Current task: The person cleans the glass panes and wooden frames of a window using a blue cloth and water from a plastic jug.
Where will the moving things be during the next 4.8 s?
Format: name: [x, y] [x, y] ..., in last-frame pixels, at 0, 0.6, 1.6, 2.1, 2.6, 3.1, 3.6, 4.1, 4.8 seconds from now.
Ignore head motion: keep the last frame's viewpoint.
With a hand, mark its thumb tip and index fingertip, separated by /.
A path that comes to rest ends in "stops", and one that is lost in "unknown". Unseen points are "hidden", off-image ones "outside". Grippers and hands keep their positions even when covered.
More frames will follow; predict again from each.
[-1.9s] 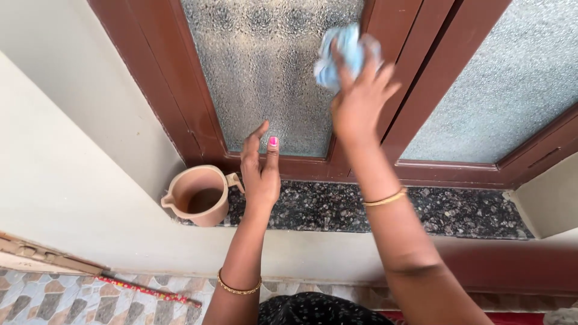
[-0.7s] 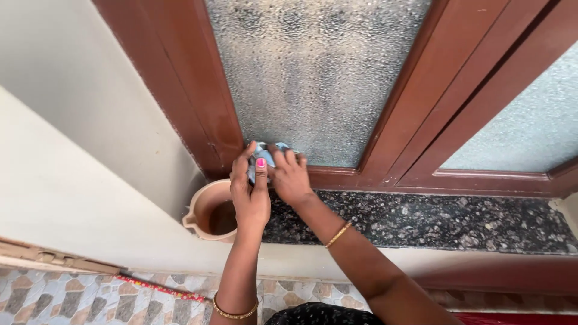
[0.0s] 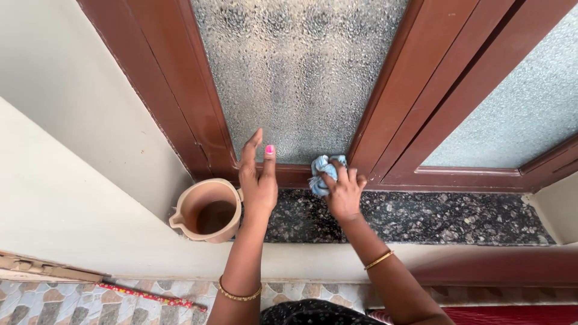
blue cloth: [326, 174] [254, 174] [345, 176] outside [341, 99] [337, 150] [370, 10] outside [326, 167]
left hand: [271, 147]/[259, 130] [206, 170]/[195, 154] [330, 179]/[300, 151] [350, 38]/[302, 15] unknown
right hand: [333, 190]/[320, 174] [262, 188]/[246, 171] [340, 187]/[356, 161] [379, 151]/[412, 129] [374, 151]/[396, 133] [376, 153]/[391, 131] [375, 149]/[393, 130] [376, 152]/[394, 130] [372, 153]/[390, 134]

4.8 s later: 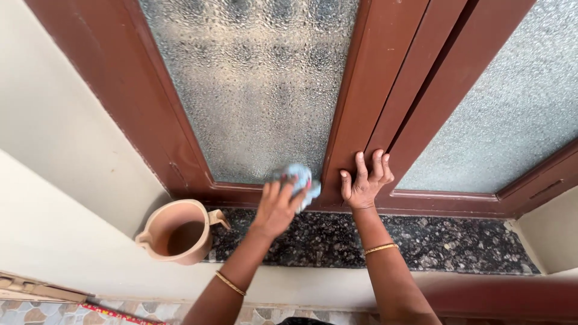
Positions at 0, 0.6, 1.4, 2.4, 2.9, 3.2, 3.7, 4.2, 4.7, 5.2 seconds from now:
blue cloth: [299, 184] [305, 7] [275, 189] [256, 151] [240, 104] [229, 114] [212, 129] [229, 178] [184, 87] [218, 126]
left hand: [297, 197]/[309, 185] [287, 27]/outside [275, 203]/[283, 184] [264, 159]/[264, 147] [243, 125]/[245, 100] unknown
right hand: [343, 171]/[360, 154] [345, 172]/[361, 154] [340, 170]/[359, 152] [325, 145]/[339, 125] stops

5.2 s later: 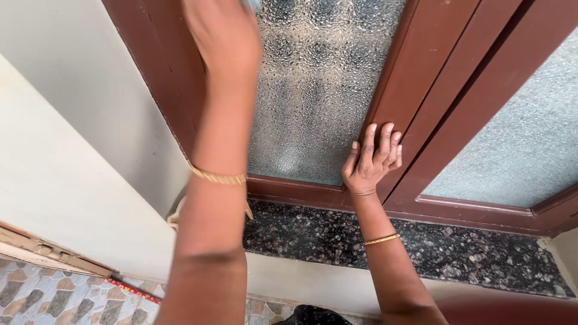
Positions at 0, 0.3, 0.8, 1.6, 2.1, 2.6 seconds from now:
blue cloth: [255, 112] [268, 133] [281, 118] [301, 138] [305, 147] [346, 13]

